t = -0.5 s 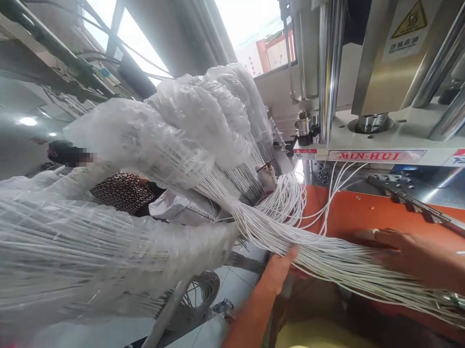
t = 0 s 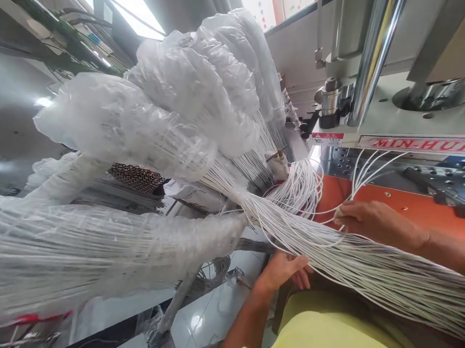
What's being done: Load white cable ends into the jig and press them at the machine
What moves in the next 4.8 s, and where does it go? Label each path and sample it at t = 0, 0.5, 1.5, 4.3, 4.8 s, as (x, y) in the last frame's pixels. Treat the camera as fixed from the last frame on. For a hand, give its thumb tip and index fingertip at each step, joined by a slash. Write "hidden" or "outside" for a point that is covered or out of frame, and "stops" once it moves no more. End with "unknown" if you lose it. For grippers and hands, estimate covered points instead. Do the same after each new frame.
large bundle of white cables: (320, 247) (328, 252) (332, 248) stops
set of four white cables: hidden hidden (328, 224) (436, 267) outside
left hand: (308, 258)/(309, 276) (324, 251)/(326, 234) (314, 203)/(313, 208) outside outside
right hand: (338, 218)/(345, 224) (370, 245)/(367, 246) unknown

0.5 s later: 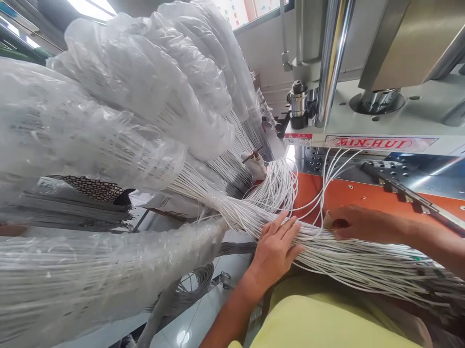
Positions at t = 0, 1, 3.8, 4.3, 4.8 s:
set of four white cables: hidden (303, 220) (386, 246) (413, 238) (365, 232)
left hand: (300, 246)/(302, 229) (290, 202)/(289, 206) (444, 245)/(428, 251) (464, 241)/(437, 238) (401, 205)/(384, 206)

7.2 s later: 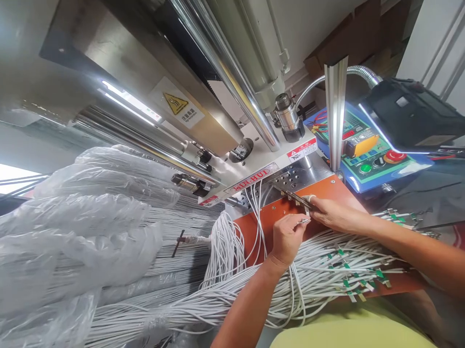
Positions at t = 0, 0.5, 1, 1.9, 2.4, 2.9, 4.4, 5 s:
set of four white cables: (292, 265) (293, 264) (288, 254) (285, 252) (287, 253) (286, 249) (285, 249) (283, 246)
left hand: (304, 222)/(311, 220) (308, 217)/(308, 216) (292, 211)/(291, 211) (294, 215)/(298, 212) (296, 215)/(300, 211) (297, 211)/(298, 205) (284, 207)/(293, 206) (274, 204)/(277, 199)
right hand: (312, 213)/(309, 213) (313, 211)/(311, 212) (305, 218)/(298, 202) (306, 218)/(308, 212) (306, 218)/(308, 212) (306, 217)/(307, 210) (305, 217)/(303, 208) (306, 216)/(303, 206)

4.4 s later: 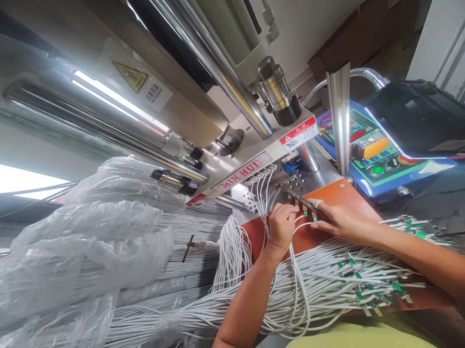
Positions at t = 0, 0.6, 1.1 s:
left hand: (291, 212)/(300, 211) (281, 209)/(284, 204) (288, 205)/(294, 206)

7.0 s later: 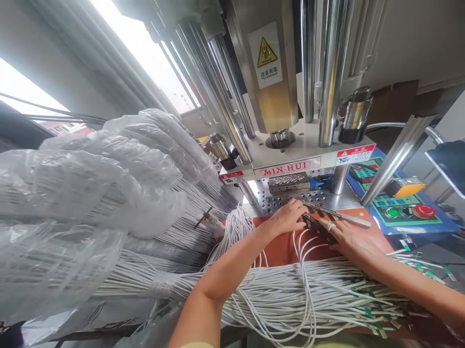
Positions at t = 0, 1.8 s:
metal jig bar: (320, 227) (292, 179)
set of four white cables: (302, 266) (287, 220)
left hand: (305, 223)/(308, 215) (273, 181)/(274, 179)
right hand: (334, 242)/(321, 221) (300, 178)/(297, 179)

